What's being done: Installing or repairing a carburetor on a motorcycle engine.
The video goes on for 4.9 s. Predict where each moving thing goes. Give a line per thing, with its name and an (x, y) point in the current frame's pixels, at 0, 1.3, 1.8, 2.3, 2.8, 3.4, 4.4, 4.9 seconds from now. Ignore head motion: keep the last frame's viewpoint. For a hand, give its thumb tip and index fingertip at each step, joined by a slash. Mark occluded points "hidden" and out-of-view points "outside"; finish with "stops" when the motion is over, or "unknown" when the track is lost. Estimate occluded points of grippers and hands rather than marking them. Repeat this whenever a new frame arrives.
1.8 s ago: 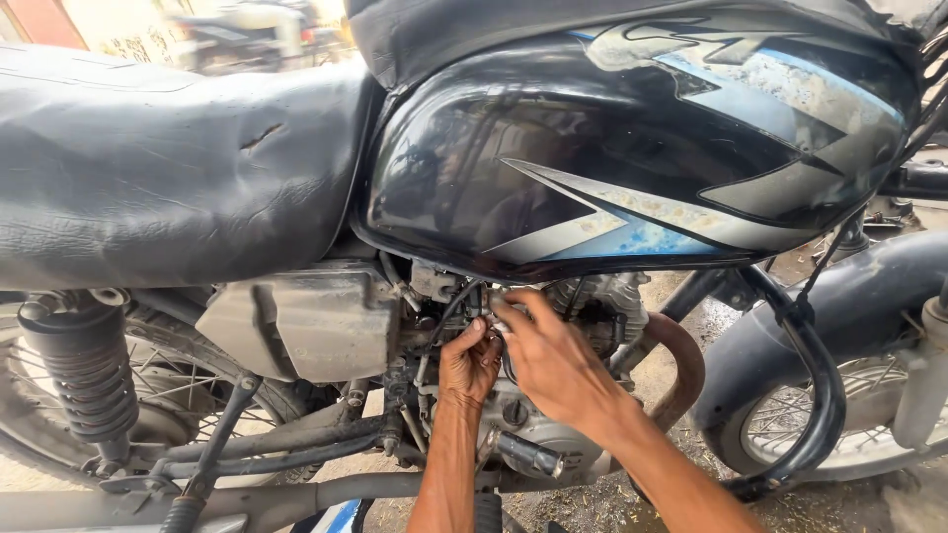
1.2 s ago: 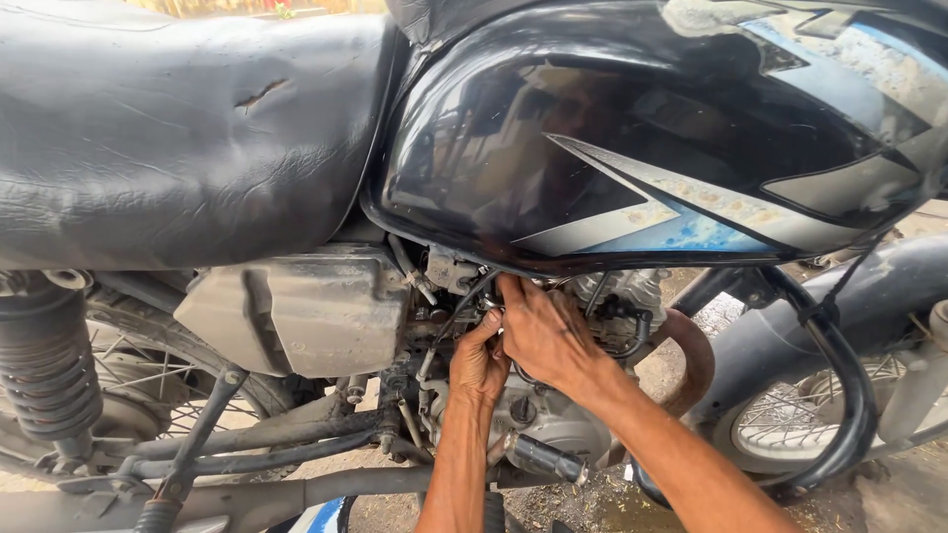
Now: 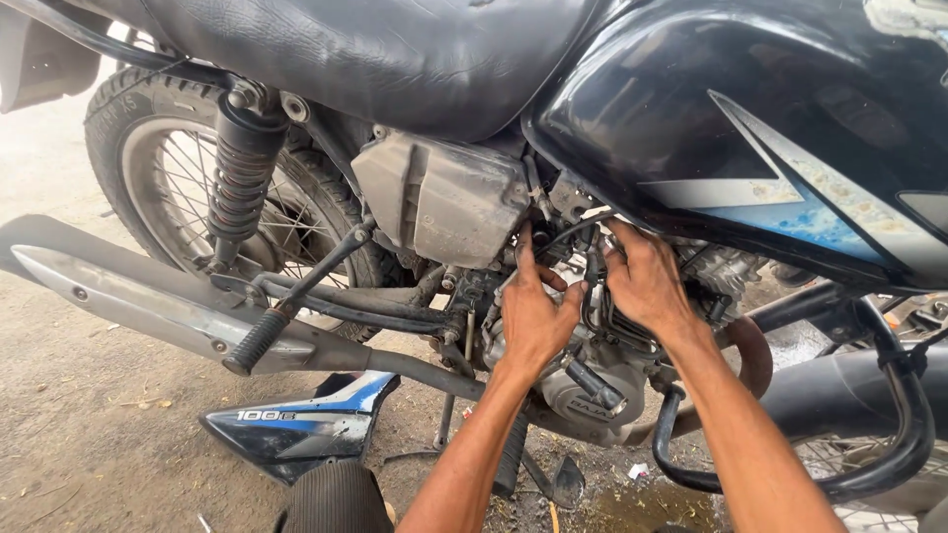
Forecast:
thin black rubber hose: (412, 455) (412, 455) (412, 455) (412, 455) (412, 455) (442, 416) (488, 376) (597, 334)
left hand: (578, 284)/(520, 224) (582, 207)/(564, 184) (531, 346)/(527, 328) (548, 293)/(540, 266) (423, 352)/(424, 335) (405, 435)/(403, 429) (437, 339)/(432, 328) (580, 272)/(573, 252)
right hand: (611, 249)/(611, 219) (625, 263)/(624, 227) (605, 366)/(605, 361) (615, 381)/(610, 373) (580, 392)/(589, 387) (494, 421)/(499, 422) (463, 414)/(470, 392) (588, 289)/(583, 275)

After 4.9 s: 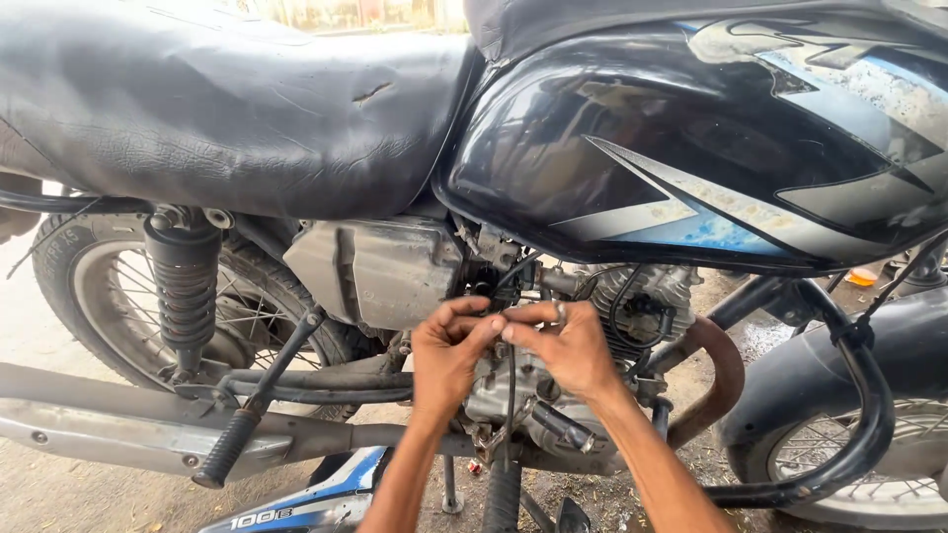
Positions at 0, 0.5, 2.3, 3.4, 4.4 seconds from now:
left hand: (498, 321)/(490, 303) (526, 329)/(524, 320) unknown
right hand: (508, 336)/(503, 323) (525, 287)/(527, 282) (682, 409)/(687, 399) (496, 342)/(497, 339) (495, 325)/(502, 327)

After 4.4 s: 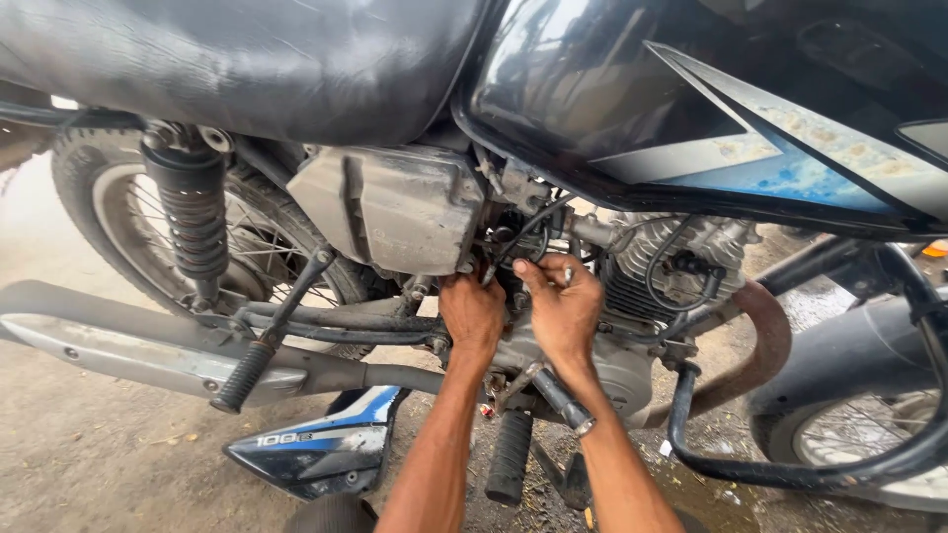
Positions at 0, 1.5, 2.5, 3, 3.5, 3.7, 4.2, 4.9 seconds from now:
left hand: (489, 275)/(483, 264) (518, 262)/(513, 242) (519, 319)/(490, 290) (501, 270)/(486, 268) (502, 382)/(481, 351) (477, 442)/(471, 420) (471, 444)/(460, 413) (473, 450)/(460, 409)
right hand: (521, 263)/(529, 266) (536, 251)/(552, 249) (613, 263)/(617, 272) (590, 305)/(594, 321) (609, 323)/(600, 332) (587, 305)/(584, 313) (553, 257)/(563, 269) (559, 249)/(558, 238)

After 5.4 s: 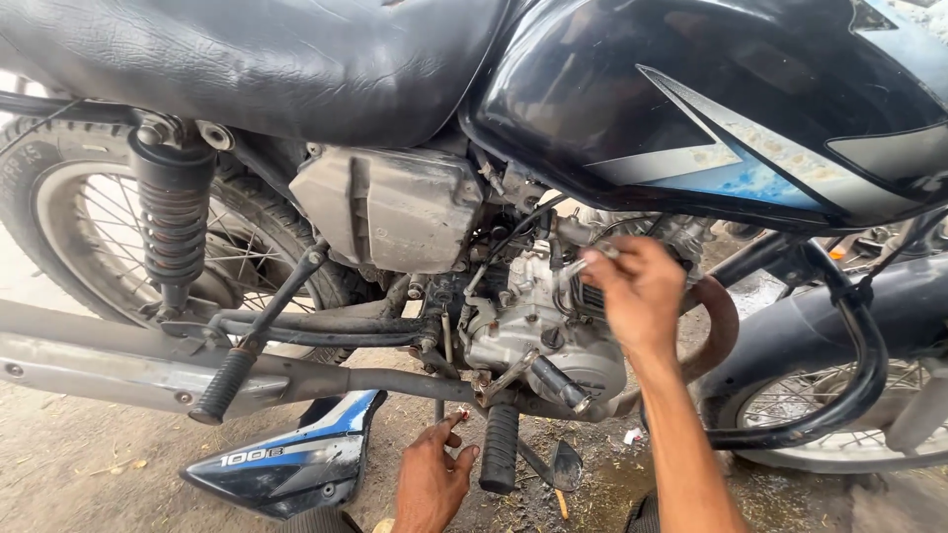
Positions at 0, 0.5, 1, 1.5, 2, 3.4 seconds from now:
small steel spanner: (582, 262) (573, 264) (570, 267) (571, 260) (578, 268) (560, 240)
left hand: (472, 454)/(457, 418) (473, 453)/(458, 418) (475, 452)/(460, 415) (482, 454)/(467, 414) (489, 452)/(475, 411) (495, 453)/(479, 412)
right hand: (585, 264)/(591, 248) (582, 297)/(579, 290) (556, 286)/(558, 289) (565, 279)/(560, 280) (574, 268)/(558, 281) (550, 245)/(559, 244)

